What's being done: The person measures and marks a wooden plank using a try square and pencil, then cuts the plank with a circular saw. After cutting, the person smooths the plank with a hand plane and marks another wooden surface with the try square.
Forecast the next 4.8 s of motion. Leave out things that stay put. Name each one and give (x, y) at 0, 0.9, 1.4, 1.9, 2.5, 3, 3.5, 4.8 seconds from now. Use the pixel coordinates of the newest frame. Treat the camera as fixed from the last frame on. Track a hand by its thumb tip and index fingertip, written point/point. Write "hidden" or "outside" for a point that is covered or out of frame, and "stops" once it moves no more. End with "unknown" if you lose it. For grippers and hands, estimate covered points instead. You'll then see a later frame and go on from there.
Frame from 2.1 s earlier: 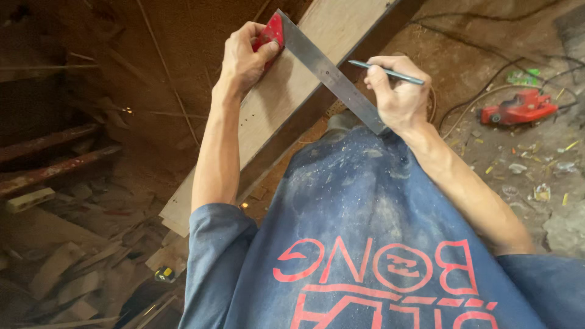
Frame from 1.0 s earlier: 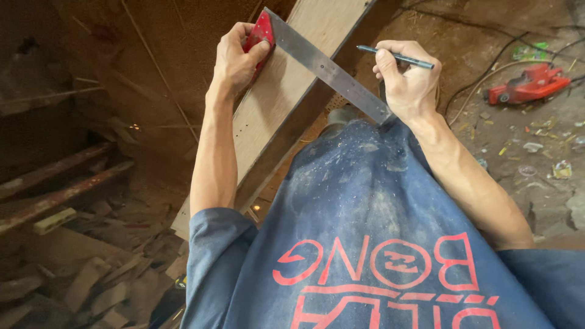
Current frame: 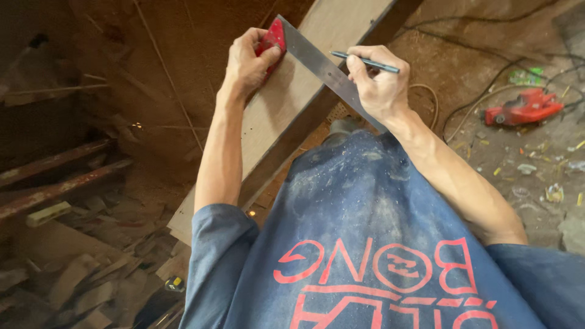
steel try square with red handle: (315, 61) (315, 63) (316, 63) (316, 58) (315, 57) (317, 56) outside outside
dark pencil: (366, 62) (391, 64) (397, 60) (391, 64) (371, 58) (367, 71) (470, 22) outside
left hand: (276, 51)/(272, 39) (276, 53)/(272, 41) (278, 50)/(272, 40) (278, 46)/(274, 35) (279, 48)/(273, 36) (281, 45)/(274, 30) outside outside
right hand: (352, 58)/(350, 53) (376, 61)/(374, 60) (382, 54)/(382, 51) (377, 59)/(377, 56) (356, 53)/(355, 48) (352, 66)/(351, 67) (453, 20)/(433, 26) outside

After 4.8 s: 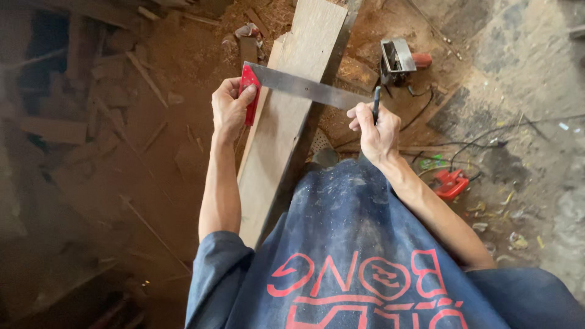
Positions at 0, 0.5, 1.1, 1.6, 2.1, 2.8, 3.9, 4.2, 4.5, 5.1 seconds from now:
steel try square with red handle: (290, 84) (289, 91) (282, 96) (285, 93) (285, 90) (296, 89) (301, 96) (302, 95) (290, 95) (298, 97)
dark pencil: (376, 103) (392, 73) (381, 78) (365, 83) (324, 73) (360, 45) (340, 43) (352, 52) (366, 47) (403, 62)
left hand: (254, 86)/(250, 81) (256, 89)/(252, 83) (249, 92)/(245, 88) (254, 92)/(248, 87) (260, 92)/(254, 87) (265, 90)/(256, 85) (269, 98)/(265, 94) (274, 98)/(270, 93) (256, 92)/(252, 87) (266, 95)/(262, 89)
right hand: (361, 105)/(354, 115) (385, 63)/(371, 82) (384, 66)/(362, 81) (356, 76)/(346, 79) (308, 70)/(306, 71) (345, 57)/(345, 67) (322, 67)/(344, 69) (329, 73)/(352, 78) (342, 54)/(359, 70) (406, 51)/(382, 66)

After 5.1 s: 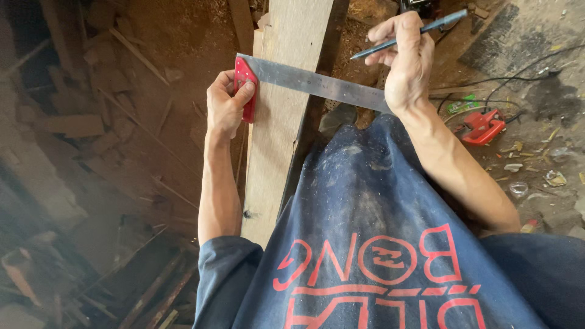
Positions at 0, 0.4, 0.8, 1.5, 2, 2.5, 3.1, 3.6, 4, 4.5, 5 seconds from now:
steel try square with red handle: (290, 78) (288, 79) (288, 81) (285, 76) (292, 76) (295, 64) (293, 65) (293, 65) (292, 64) (295, 59) (294, 39)
dark pencil: (409, 35) (396, 50) (386, 56) (316, 67) (361, 76) (401, 48) (392, 52) (384, 52) (334, 50) (377, 54) (406, 47)
left hand: (252, 84)/(247, 76) (254, 86)/(249, 78) (254, 88)/(249, 80) (258, 84)/(252, 78) (257, 86)/(250, 78) (256, 71)/(250, 62) (255, 72)/(248, 62) (257, 72)/(250, 63) (259, 73)/(252, 64) (258, 69)/(251, 60) (255, 47)/(249, 39)
right hand: (412, 24)/(384, 39) (394, 39)/(373, 44) (382, 45)/(365, 51) (300, 69)/(297, 62) (345, 80)/(343, 81) (382, 45)/(381, 40) (373, 49)/(371, 45) (367, 49)/(364, 47) (318, 49)/(314, 47) (361, 53)/(359, 55) (385, 45)/(385, 42)

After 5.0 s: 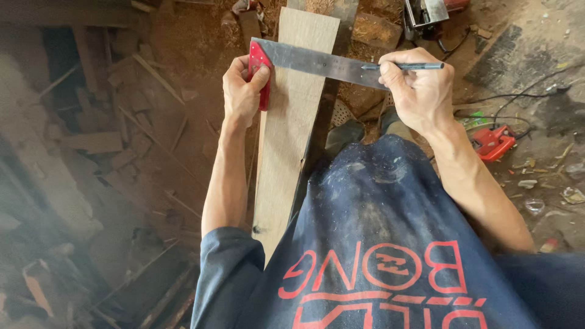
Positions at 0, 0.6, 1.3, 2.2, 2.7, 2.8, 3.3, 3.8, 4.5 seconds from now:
steel try square with red handle: (302, 60) (297, 51) (216, 88) (316, 289) outside outside outside (243, 326) outside
dark pencil: (404, 66) (324, 33) (371, 93) (330, 264) outside outside outside outside outside
left hand: (266, 68)/(261, 61) (270, 64)/(263, 57) (231, 130)/(228, 129) (343, 298)/(344, 293) outside outside outside/(276, 328) (260, 325)/(264, 320) outside/(264, 325)
right hand: (385, 64)/(385, 61) (303, 37)/(302, 33) (360, 101)/(358, 107) (343, 271)/(340, 265) outside outside outside outside outside

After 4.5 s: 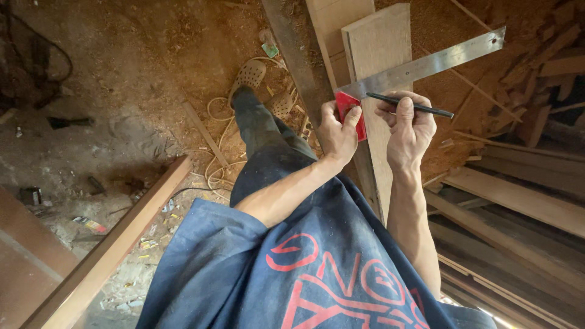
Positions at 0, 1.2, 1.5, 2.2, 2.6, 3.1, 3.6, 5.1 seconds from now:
steel try square with red handle: (395, 78) (392, 77) (379, 83) (394, 76) (393, 74) (428, 76) (381, 67) (376, 82)
dark pencil: (409, 104) (459, 50) (401, 75) (432, 92) (432, 95) (472, 125) (459, 66) (467, 67)
left hand: (357, 107)/(343, 103) (357, 106)/(343, 101) (359, 106)/(344, 101) (358, 105)/(344, 100) (357, 104)/(343, 100) (421, 150)/(430, 131) (427, 127)/(445, 104) (444, 110)/(427, 66)
right hand: (407, 99)/(399, 95) (443, 46)/(438, 47) (396, 73)/(399, 74) (419, 85)/(417, 86) (418, 87)/(412, 90) (416, 116)/(443, 134) (440, 72)/(443, 82) (436, 78)/(448, 92)

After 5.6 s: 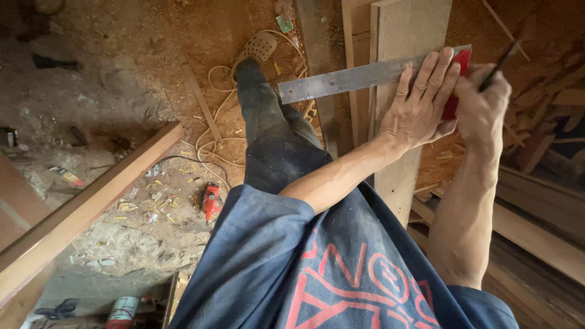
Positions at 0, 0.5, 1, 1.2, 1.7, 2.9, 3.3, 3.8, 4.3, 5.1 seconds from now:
steel try square with red handle: (398, 71) (364, 75) (376, 71) (396, 69) (399, 46) (397, 49) (362, 50) (431, 81) (419, 216) (267, 265)
dark pencil: (500, 62) (433, 53) (451, 43) (549, 27) (509, 51) (569, 23) (460, 5) (506, 112) (376, 249) hidden
left hand: (462, 115)/(457, 62) (439, 129)/(447, 90) (449, 122)/(443, 82) (456, 116)/(454, 63) (463, 99)/(459, 42) (460, 107)/(452, 46) (425, 104)/(431, 66) (447, 152)/(475, 113) (364, 228)/(373, 233) (303, 270)/(304, 268)
right hand: (467, 78)/(476, 91) (407, 56)/(412, 57) (428, 48)/(429, 46) (514, 24)/(512, 27) (460, 71)/(477, 75) (516, 22)/(495, 24) (444, 10)/(450, 8) (461, 112)/(474, 124) (374, 232)/(368, 242) (259, 259)/(257, 259)

